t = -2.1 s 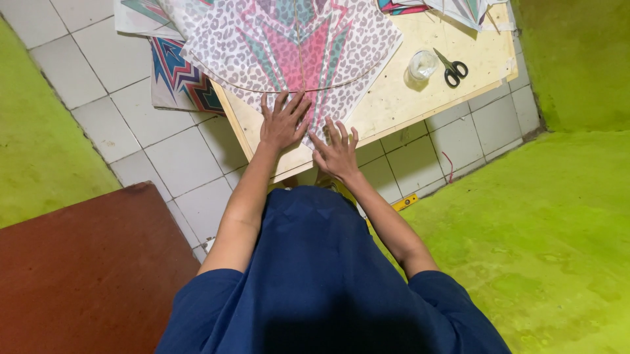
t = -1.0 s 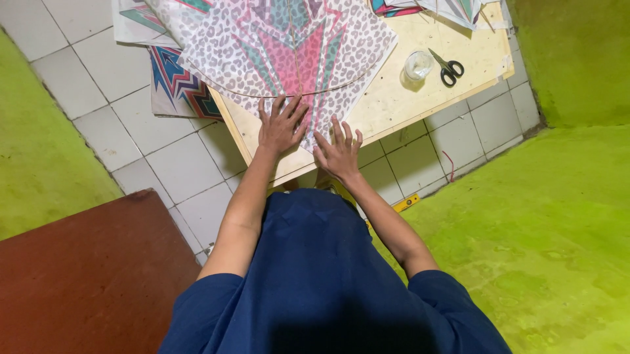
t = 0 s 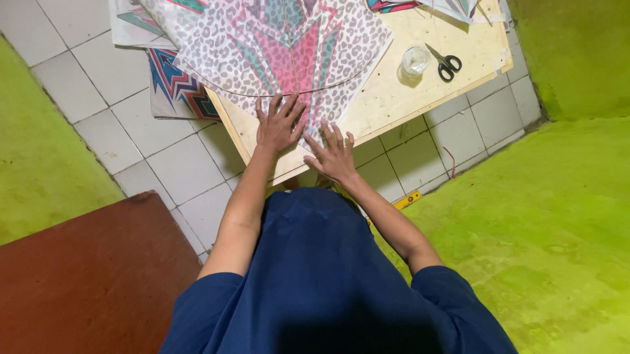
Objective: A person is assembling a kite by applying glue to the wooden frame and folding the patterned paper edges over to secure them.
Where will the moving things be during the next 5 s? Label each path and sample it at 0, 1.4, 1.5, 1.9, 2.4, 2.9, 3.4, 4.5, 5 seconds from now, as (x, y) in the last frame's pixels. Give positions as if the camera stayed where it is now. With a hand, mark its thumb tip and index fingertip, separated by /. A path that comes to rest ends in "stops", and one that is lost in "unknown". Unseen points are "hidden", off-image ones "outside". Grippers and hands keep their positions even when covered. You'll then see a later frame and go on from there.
left hand: (305, 122)/(306, 104) (304, 121)/(305, 95) (304, 121)/(305, 95) (305, 121)/(304, 94) (303, 124)/(299, 97) stops
right hand: (302, 155)/(304, 133) (408, 82)/(420, 64) (407, 85)/(416, 69) (410, 84)/(415, 69) (408, 84)/(411, 68) (410, 81)/(410, 66) (409, 80)/(410, 66) (406, 79)/(409, 66) (396, 85)/(401, 66)

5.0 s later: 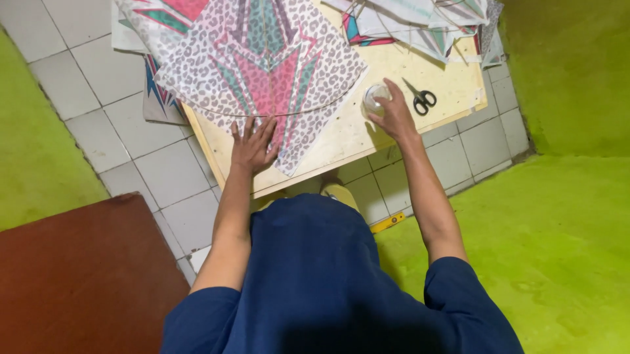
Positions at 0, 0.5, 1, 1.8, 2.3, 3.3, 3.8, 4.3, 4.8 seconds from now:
left hand: (277, 145)/(275, 120) (277, 145)/(276, 119) (277, 146)/(276, 119) (278, 146)/(278, 119) (278, 146)/(280, 116) (303, 132)/(282, 119) (299, 126)/(284, 120) (306, 132)/(302, 110) (312, 137)/(307, 112)
right hand: (369, 117)/(375, 99) (298, 161)/(298, 144) (285, 166)/(286, 149) (300, 149)/(301, 133) (309, 125)/(324, 100) (317, 124)/(326, 100) (320, 122)/(327, 97) (331, 127)/(324, 98) (336, 128)/(324, 101)

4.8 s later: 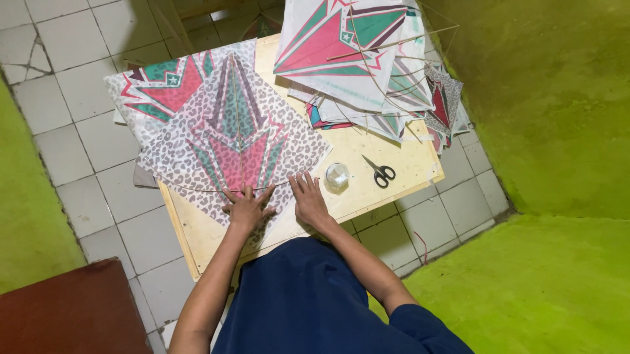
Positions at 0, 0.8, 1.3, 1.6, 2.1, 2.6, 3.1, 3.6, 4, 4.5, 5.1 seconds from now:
left hand: (277, 209)/(273, 185) (269, 213)/(277, 187) (280, 221)/(277, 184) (276, 216)/(283, 186) (280, 187)/(278, 186) (295, 163)/(315, 154) (293, 168)/(314, 157) (284, 171)/(318, 152) stops
right hand: (300, 200)/(288, 176) (303, 202)/(290, 174) (303, 202)/(290, 174) (303, 202)/(291, 174) (303, 199)/(297, 166) (303, 197)/(296, 171) (302, 198)/(291, 176) (279, 235)/(269, 219) (268, 243)/(269, 243) (267, 243)/(247, 230) (270, 243)/(261, 235)

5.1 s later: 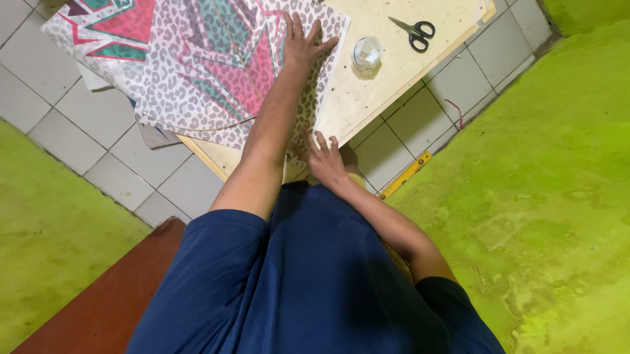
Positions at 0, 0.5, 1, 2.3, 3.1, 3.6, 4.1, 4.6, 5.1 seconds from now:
small clear glue jar: (367, 54) (367, 54) (367, 54) (359, 52) (362, 50) (362, 50) (367, 44) stops
right hand: (317, 157)/(304, 152) (319, 151)/(316, 152) (351, 103)/(348, 79) (356, 68)/(364, 53) (357, 66)/(363, 53) (358, 66)/(362, 49) (366, 63)/(364, 38) stops

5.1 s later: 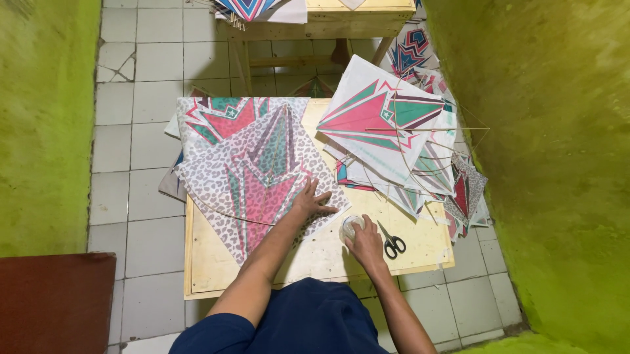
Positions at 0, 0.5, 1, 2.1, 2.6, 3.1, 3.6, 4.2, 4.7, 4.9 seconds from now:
left hand: (306, 215)/(336, 212) (307, 214)/(336, 211) (306, 214)/(336, 211) (304, 216)/(336, 211) (305, 215)/(336, 211) (309, 214)/(337, 211) (321, 225)/(338, 209) (305, 218)/(339, 211) stops
right hand: (346, 241)/(353, 225) (347, 242)/(353, 228) (347, 243)/(354, 227) (349, 242)/(358, 230) (348, 240)/(356, 229) (335, 243)/(335, 232) (299, 257)/(306, 245) (271, 265)/(278, 249) (269, 260)/(280, 246) (256, 272)/(264, 257)

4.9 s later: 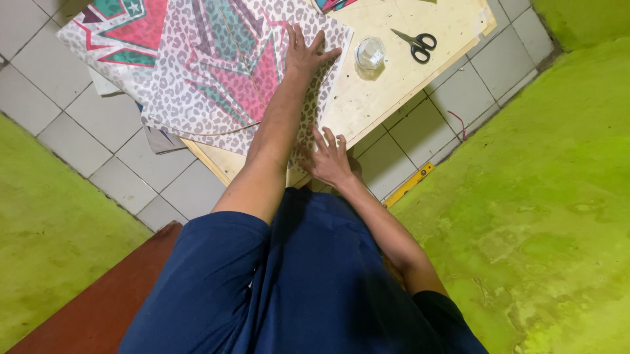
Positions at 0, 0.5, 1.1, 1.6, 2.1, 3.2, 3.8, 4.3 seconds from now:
left hand: (305, 79)/(339, 49) (305, 78)/(339, 50) (303, 79)/(339, 51) (304, 83)/(339, 50) (302, 79)/(339, 50) (300, 82)/(338, 50) (316, 71)/(339, 54) (312, 73)/(338, 55)
right hand: (298, 163)/(294, 145) (295, 168)/(299, 151) (299, 165)/(299, 151) (295, 170)/(291, 155) (295, 172)/(293, 160) (374, 83)/(379, 63) (364, 78)/(366, 63) (366, 76)/(371, 64)

